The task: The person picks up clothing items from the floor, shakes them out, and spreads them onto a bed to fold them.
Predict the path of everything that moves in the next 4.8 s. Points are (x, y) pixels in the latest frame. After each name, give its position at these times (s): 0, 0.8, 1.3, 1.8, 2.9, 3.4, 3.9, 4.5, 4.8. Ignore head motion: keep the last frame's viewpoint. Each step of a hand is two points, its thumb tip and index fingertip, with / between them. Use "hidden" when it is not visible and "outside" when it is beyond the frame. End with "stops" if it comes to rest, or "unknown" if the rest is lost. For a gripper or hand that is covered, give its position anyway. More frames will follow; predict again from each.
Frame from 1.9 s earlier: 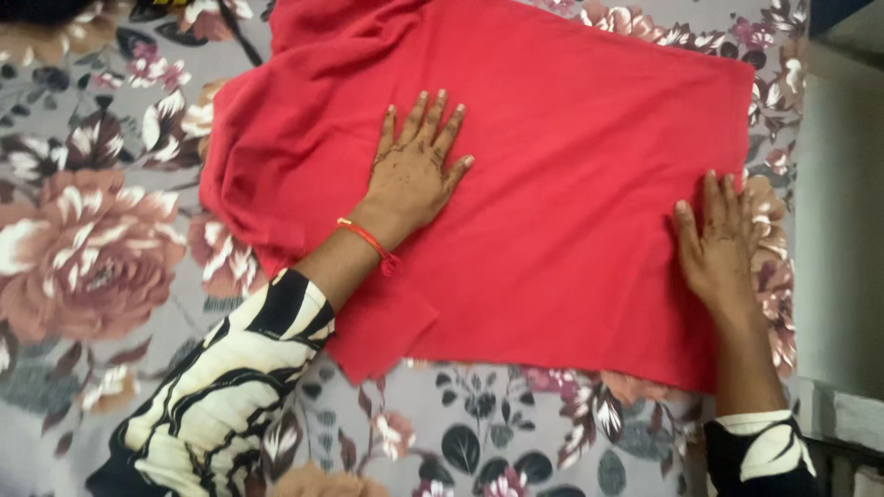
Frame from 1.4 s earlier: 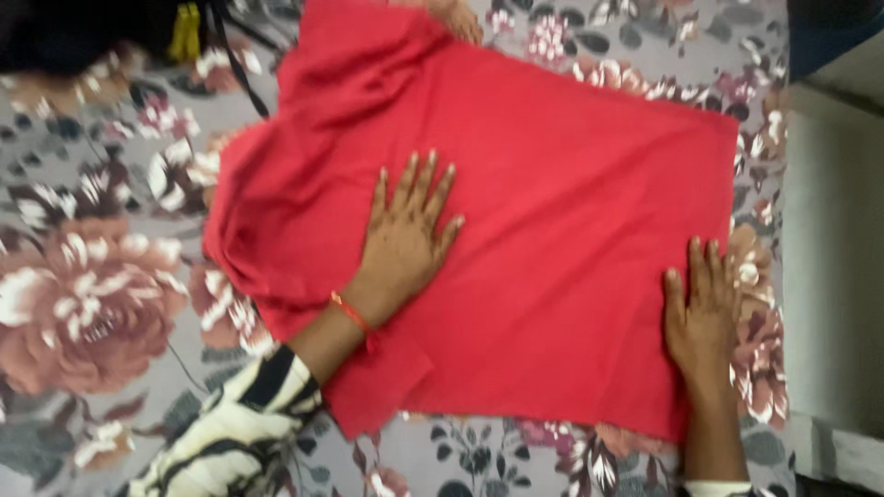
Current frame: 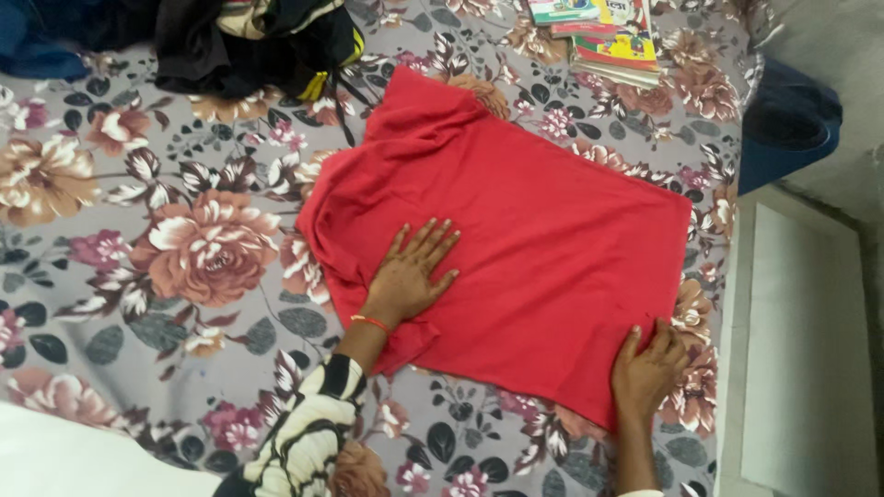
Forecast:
red t-shirt: (504, 248) (504, 248) (500, 255) (482, 259) (503, 298) (490, 285) (459, 293) (451, 309) (453, 299)
left hand: (455, 275)/(457, 230) (462, 298)/(467, 258) (407, 366)/(415, 335) (394, 364)/(394, 339) (377, 407)/(394, 389) (415, 371)/(429, 322) (442, 177)/(448, 145) (387, 101)/(372, 87) (374, 52)/(373, 51)
right hand: (634, 329)/(660, 320) (641, 375)/(665, 369) (618, 407)/(662, 411) (609, 421)/(638, 421) (657, 475)/(666, 474) (657, 433)/(680, 429) (543, 231)/(561, 208) (442, 135)/(458, 141) (455, 109)/(463, 104)

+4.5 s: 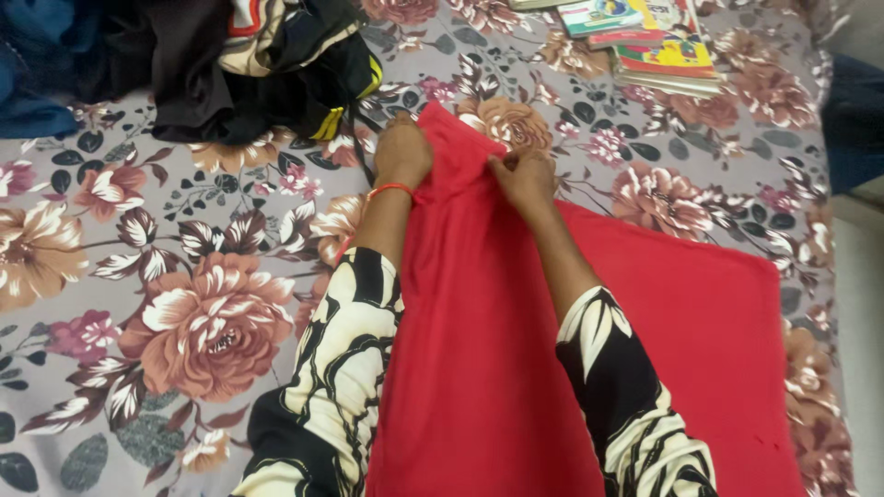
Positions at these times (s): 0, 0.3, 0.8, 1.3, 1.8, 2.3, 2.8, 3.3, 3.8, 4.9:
red t-shirt: (525, 359) (528, 349) (526, 340) (541, 342) (539, 343) (538, 323) (549, 318) (529, 320) (536, 320) (563, 357)
left hand: (423, 133)/(404, 120) (405, 82)/(402, 82) (411, 104)/(402, 99) (413, 159)/(395, 175) (408, 214)/(405, 208) (373, 205)/(355, 213) (386, 201)/(367, 198) (362, 223)/(326, 208) (346, 281)/(311, 244) outside/(511, 469)
right hand: (490, 160)/(508, 164) (501, 129)/(510, 121) (493, 123)/(503, 119) (465, 150)/(463, 137) (424, 149)/(417, 139) (403, 198)/(411, 190) (366, 314)/(383, 292) (350, 343)/(360, 318) (353, 412)/(369, 381) outside/(589, 484)

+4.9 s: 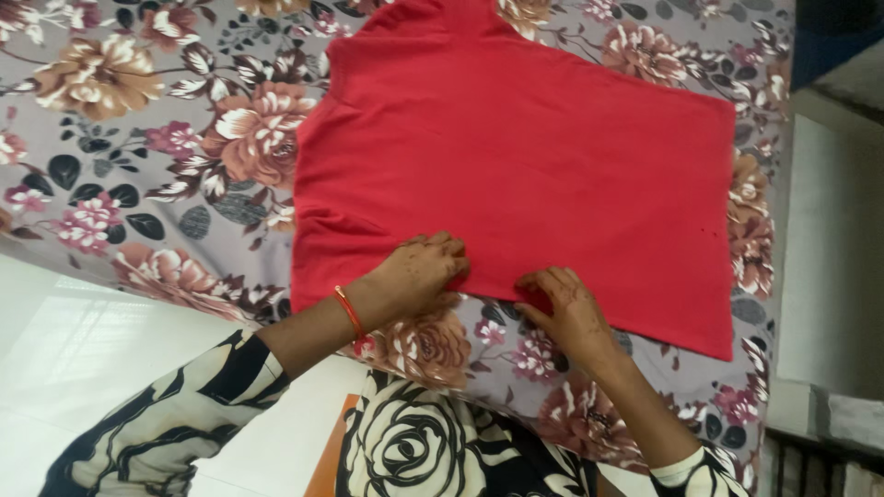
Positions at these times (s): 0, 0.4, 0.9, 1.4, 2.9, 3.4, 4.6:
red t-shirt: (504, 173) (528, 189) (536, 185) (540, 187) (508, 185) stops
left hand: (459, 302)/(461, 277) (451, 312)/(465, 284) (461, 299)/(474, 286) (533, 327)/(539, 306) (565, 242)/(562, 197) (558, 242)/(556, 196) (568, 135)/(560, 94)
right hand: (519, 306)/(522, 283) (573, 333)/(570, 315) (694, 352)/(692, 339) (706, 370)/(705, 351) (581, 215)/(603, 182) (579, 182)/(599, 149) (645, 147)/(667, 123)

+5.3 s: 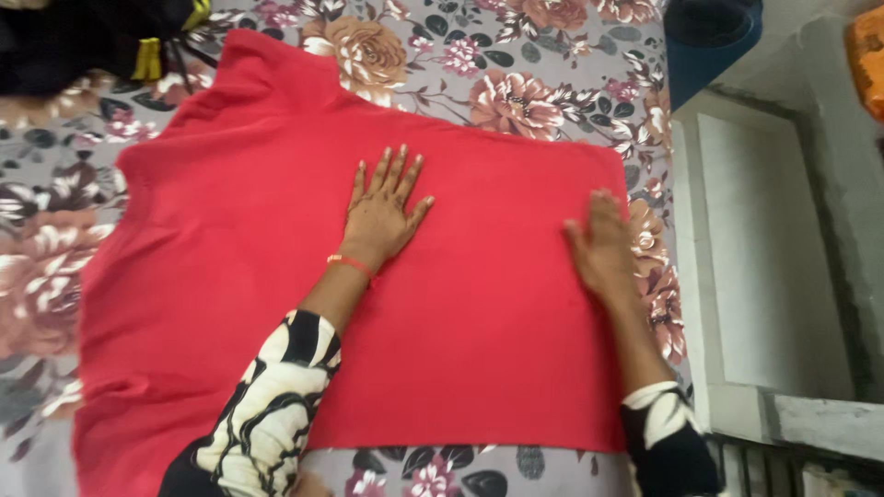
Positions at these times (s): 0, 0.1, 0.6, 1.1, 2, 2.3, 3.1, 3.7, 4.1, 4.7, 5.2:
red t-shirt: (366, 269) (366, 269) (366, 269) (366, 269) (366, 269) (366, 269) (351, 288) (387, 258) (398, 237) (401, 248) (412, 233)
left hand: (430, 201)/(417, 154) (427, 206)/(415, 159) (410, 266)/(398, 219) (434, 341)/(426, 290) (319, 368)/(288, 316) (253, 369)/(246, 329) (126, 134)/(106, 111) (163, 33)/(152, 30) outside/(167, 5) outside (146, 58)/(138, 51)
right hand: (568, 220)/(599, 190) (597, 214)/(638, 191) (548, 267)/(580, 234) (493, 349)/(520, 306) (450, 347)/(486, 304) (328, 346)/(353, 290) (206, 186)/(210, 168) (290, 28)/(298, 31) outside outside (169, 63)/(147, 33)

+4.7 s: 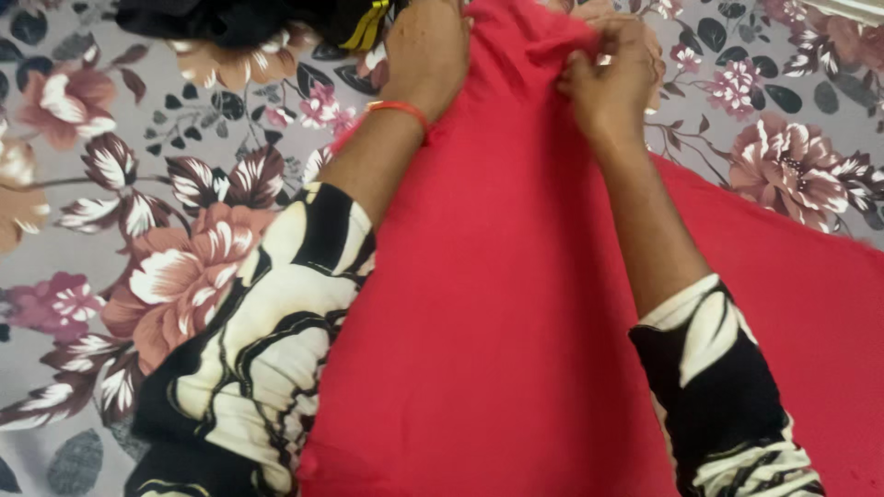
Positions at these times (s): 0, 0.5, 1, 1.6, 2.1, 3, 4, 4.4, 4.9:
red t-shirt: (580, 338) (615, 337) (627, 328) (626, 304) (616, 330) (616, 330) (616, 330) (616, 330) (632, 321)
left hand: (467, 23)/(454, 16) (410, 105)/(400, 93) (400, 197)/(384, 192) (350, 262)/(348, 248) (437, 396)/(453, 338) outside outside outside outside
right hand: (579, 52)/(601, 26) (456, 130)/(451, 96) (440, 141)/(445, 115) (368, 328)/(383, 257) outside/(419, 449) outside outside outside outside

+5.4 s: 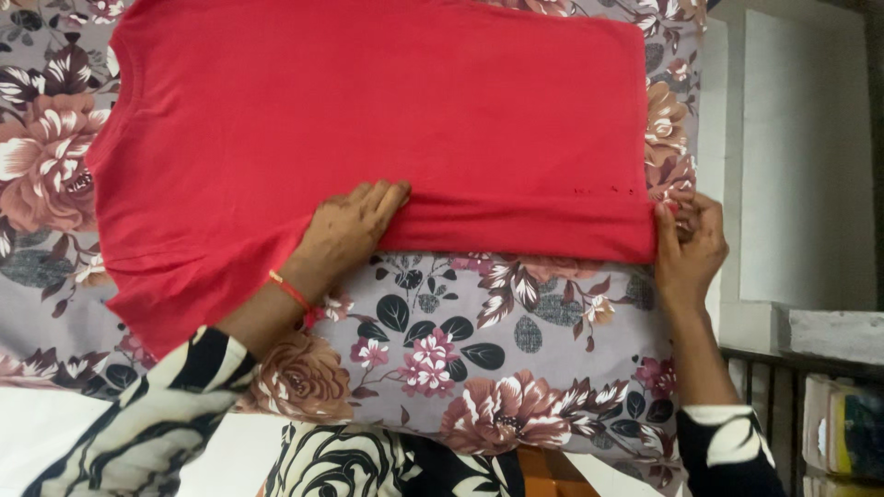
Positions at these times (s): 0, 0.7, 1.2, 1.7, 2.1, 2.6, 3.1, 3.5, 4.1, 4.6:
red t-shirt: (380, 138) (377, 119) (374, 122) (381, 129) (381, 129) (385, 129) (342, 135) (373, 147) (355, 144) (366, 147)
left hand: (384, 214)/(400, 183) (395, 162)/(402, 140) (399, 158)/(406, 136) (482, 229)/(487, 176) (458, 231)/(461, 179) (274, 279)/(282, 224) (124, 259)/(125, 213) (106, 101)/(84, 80) (94, 154)/(87, 185) (110, 137)/(93, 117)
right hand: (660, 204)/(676, 197) (636, 157)/(652, 150) (636, 160)/(654, 154) (522, 226)/(554, 173) (574, 200)/(613, 161) (341, 223)/(317, 200) (249, 173)/(252, 168) (230, 97)/(246, 85) (189, 232)/(189, 217) (244, 166)/(254, 152)

